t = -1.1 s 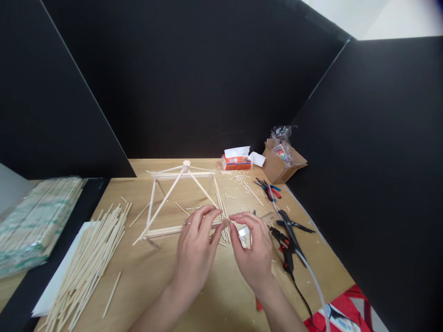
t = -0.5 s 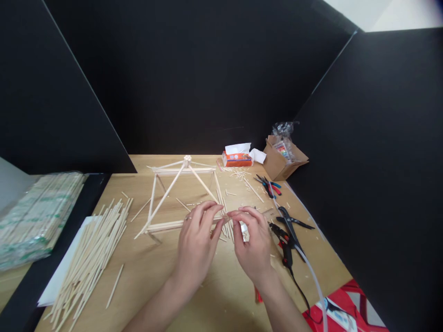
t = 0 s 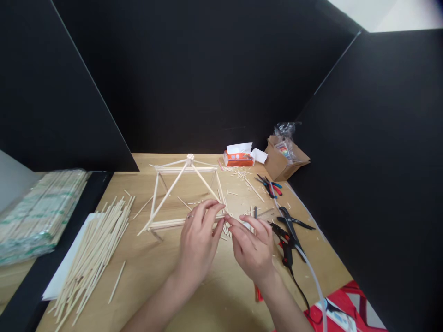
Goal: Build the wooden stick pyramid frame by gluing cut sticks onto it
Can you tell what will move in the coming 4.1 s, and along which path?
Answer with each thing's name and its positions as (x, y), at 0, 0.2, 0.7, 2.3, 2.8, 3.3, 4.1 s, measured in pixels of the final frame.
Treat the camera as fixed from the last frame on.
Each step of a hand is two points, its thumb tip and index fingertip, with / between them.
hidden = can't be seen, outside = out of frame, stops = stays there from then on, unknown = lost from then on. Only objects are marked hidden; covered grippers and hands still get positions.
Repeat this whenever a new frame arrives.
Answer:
right hand: (235, 230)/(227, 229) (247, 245)/(238, 244) (237, 223)/(233, 216) (220, 266)/(218, 271) (195, 276)/(190, 278) (208, 264)/(206, 265) (241, 240)/(240, 236)

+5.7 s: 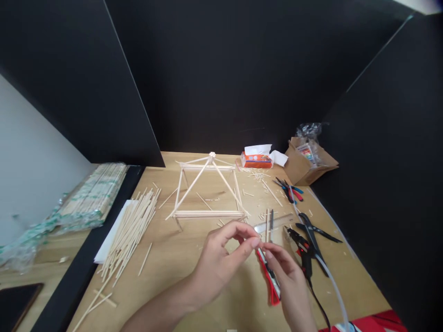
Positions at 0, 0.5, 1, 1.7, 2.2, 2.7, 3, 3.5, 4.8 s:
black hot glue gun: (303, 248) (305, 250) (314, 250) (321, 271) (318, 267) stops
tiny cut stick piece: (261, 244) (255, 237) (252, 240) (252, 246) stops
left hand: (256, 240)/(256, 240) (243, 239)/(254, 234) (234, 241)/(250, 235) (232, 247)/(250, 241) (231, 251)/(248, 242) stops
right hand: (269, 255)/(267, 249) (298, 261)/(310, 263) (303, 255)/(301, 258) (326, 290)/(299, 296) (323, 286)/(300, 290) (325, 287)/(304, 296) (324, 286)/(303, 293) (324, 285)/(303, 293) (327, 286)/(307, 294)

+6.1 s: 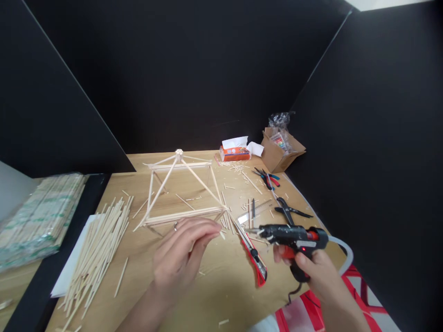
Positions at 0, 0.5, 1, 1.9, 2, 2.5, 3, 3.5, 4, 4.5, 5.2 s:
black hot glue gun: (293, 242) (288, 227) (288, 233) stops
tiny cut stick piece: (222, 235) (235, 235) (231, 230) (233, 229) (233, 230) (233, 228) (234, 209) (228, 209) stops
left hand: (208, 234)/(218, 233) (227, 236)/(234, 234) (226, 232)/(230, 229) (230, 231)/(229, 229) (230, 232)/(232, 229) (226, 232)/(232, 224) (221, 216)/(216, 216) (221, 210)/(210, 212) (222, 209)/(213, 214) stops
right hand: (289, 251)/(278, 255) (285, 229)/(284, 225) (282, 249)/(302, 243) (235, 231)/(234, 231) (235, 229)/(234, 230) (235, 229)/(234, 231) (239, 208)/(241, 218) (232, 207)/(237, 217) (231, 208)/(235, 217) (230, 209)/(235, 217) (235, 208)/(235, 213)

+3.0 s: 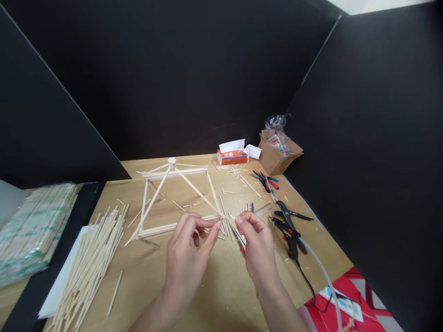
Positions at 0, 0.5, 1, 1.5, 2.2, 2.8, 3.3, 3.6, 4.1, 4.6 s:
tiny cut stick piece: (232, 218) (226, 217) (226, 218) (225, 219) (227, 218) (222, 216) (227, 218) (227, 218) hidden hidden
left hand: (218, 227)/(212, 226) (218, 219)/(206, 222) (219, 218)/(210, 225) (219, 218)/(211, 224) (217, 219)/(210, 225) (214, 218)/(210, 225) (223, 257)/(229, 271) unknown
right hand: (237, 217)/(238, 227) (229, 216)/(235, 226) (229, 217)/(233, 226) (227, 217)/(233, 226) (233, 217)/(233, 221) (226, 222)/(224, 214) unknown

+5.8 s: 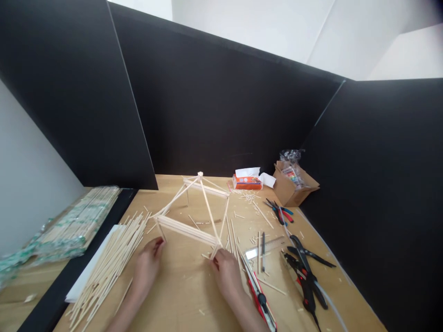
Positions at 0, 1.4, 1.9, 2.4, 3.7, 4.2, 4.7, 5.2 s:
wooden stick pyramid frame: (195, 210) (183, 204) (187, 205) (187, 207) (189, 203) stops
left hand: (165, 241)/(164, 239) (176, 253)/(180, 248) (162, 243)/(165, 234) (151, 235)/(148, 223) (159, 225)/(155, 216) (156, 264)/(150, 267) (180, 320)/(176, 326) (189, 315)/(192, 310)
right hand: (214, 259)/(211, 262) (216, 225)/(215, 217) (210, 243)/(208, 241) (205, 233)/(220, 212) (208, 232)/(215, 212) (261, 286)/(262, 291) (254, 277)/(255, 274) (264, 270)/(261, 269)

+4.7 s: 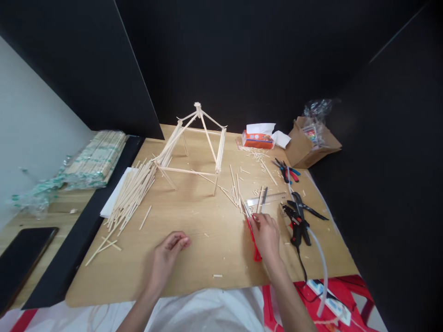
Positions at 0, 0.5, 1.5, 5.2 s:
wooden stick: (259, 200) (263, 199) (278, 207) (194, 199)
left hand: (188, 237)/(186, 240) (195, 235)/(198, 233) (266, 236)/(260, 218) (198, 200)/(206, 196)
right hand: (252, 218)/(253, 217) (262, 214)/(259, 214) (276, 207)/(272, 212) unknown

